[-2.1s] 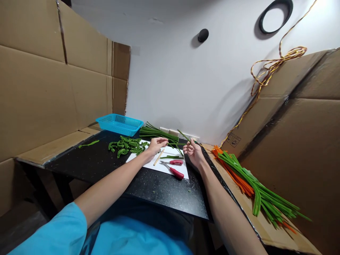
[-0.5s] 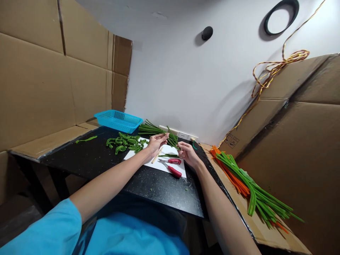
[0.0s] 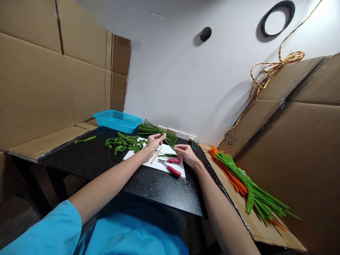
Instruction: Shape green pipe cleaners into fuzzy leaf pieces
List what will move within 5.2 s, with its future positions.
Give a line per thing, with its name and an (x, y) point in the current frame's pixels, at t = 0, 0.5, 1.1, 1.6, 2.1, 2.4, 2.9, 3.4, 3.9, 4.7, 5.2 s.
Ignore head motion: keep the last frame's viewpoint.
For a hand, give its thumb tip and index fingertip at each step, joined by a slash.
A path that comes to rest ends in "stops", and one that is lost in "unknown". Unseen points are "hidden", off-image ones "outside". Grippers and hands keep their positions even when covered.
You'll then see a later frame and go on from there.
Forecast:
green pipe cleaner: (167, 139) (166, 141) (173, 143) (171, 145) (171, 144) (172, 143) (172, 144) (176, 146) (172, 145) (173, 146) (175, 145)
left hand: (168, 135)/(165, 137) (163, 134)/(163, 133) (172, 140)/(168, 143) (171, 147)/(172, 148) (171, 143)/(171, 149) (171, 143)/(171, 148) (171, 145)/(172, 144) (173, 146)/(174, 144) (174, 145)/(171, 146) (174, 144)/(171, 145) (173, 143)/(172, 143)
right hand: (174, 148)/(173, 148) (173, 148)/(172, 147) (177, 143)/(177, 137) (170, 146)/(171, 145) (173, 144)/(172, 144) (175, 140)/(175, 144) (174, 140)/(172, 143) (184, 135)/(181, 144) (173, 142)/(173, 144) (176, 141)/(174, 143) (180, 139)/(179, 135)

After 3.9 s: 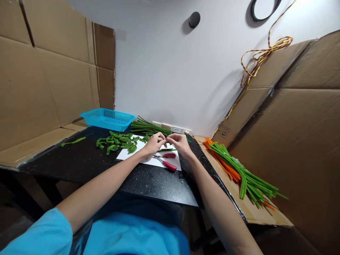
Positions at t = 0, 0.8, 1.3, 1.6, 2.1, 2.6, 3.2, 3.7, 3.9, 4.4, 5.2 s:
green pipe cleaner: (166, 140) (168, 141) (170, 140) (170, 139) (168, 140) (170, 138) (166, 134) (157, 123) (155, 122) (159, 122) (162, 124)
left hand: (168, 140)/(165, 141) (168, 139)/(166, 140) (167, 138)/(166, 138) (168, 139)/(167, 139) (169, 138)/(168, 142) (171, 141)/(172, 142) (165, 129)/(166, 131) (168, 132)/(168, 133) (166, 129)/(165, 134) (167, 132)/(165, 137) (169, 135)/(166, 140)
right hand: (167, 137)/(167, 139) (170, 136)/(169, 138) (174, 133)/(173, 129) (172, 133)/(169, 133) (168, 138)/(169, 140) (172, 136)/(171, 136) (176, 134)/(173, 134) (167, 137)/(166, 139) (168, 133)/(166, 138) (164, 139)/(165, 141) (165, 140)/(165, 143)

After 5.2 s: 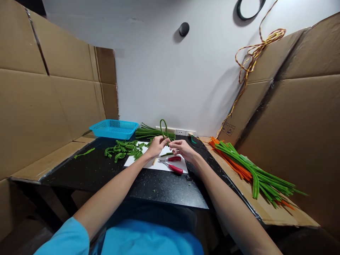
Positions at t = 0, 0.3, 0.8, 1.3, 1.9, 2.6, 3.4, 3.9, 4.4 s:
green pipe cleaner: (164, 129) (166, 130) (166, 130) (166, 130) (168, 131) (164, 134) (157, 144) (162, 134) (158, 144)
left hand: (171, 139)/(169, 144) (171, 139)/(168, 144) (171, 139)/(167, 144) (171, 139)/(167, 144) (172, 141)/(168, 145) (169, 137)/(166, 143) (151, 125)/(153, 134) (161, 131)/(162, 135) (151, 126)/(155, 137)
right hand: (168, 144)/(169, 147) (168, 146)/(168, 148) (167, 146)/(169, 149) (166, 148)/(168, 150) (165, 149)/(169, 151) (161, 152)/(168, 155) (161, 155)/(166, 157) (163, 150)/(167, 153) (162, 153)/(168, 157)

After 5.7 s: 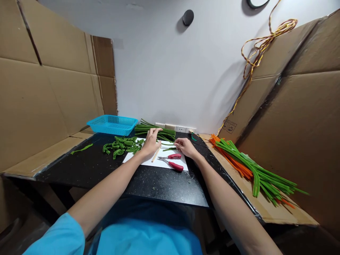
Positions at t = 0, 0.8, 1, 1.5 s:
left hand: (162, 141)/(163, 132) (170, 135)/(168, 142) (172, 134)/(168, 142) (172, 132)/(167, 140)
right hand: (172, 143)/(175, 146) (175, 133)/(176, 137) (174, 132)/(175, 135) (171, 133)/(170, 139)

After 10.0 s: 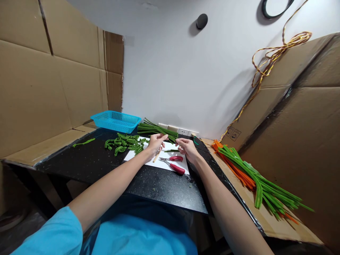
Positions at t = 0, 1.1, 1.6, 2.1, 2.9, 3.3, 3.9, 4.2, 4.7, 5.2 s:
green pipe cleaner: (170, 140) (170, 141) hidden hidden (165, 133) (165, 133) (167, 136) (170, 140) stops

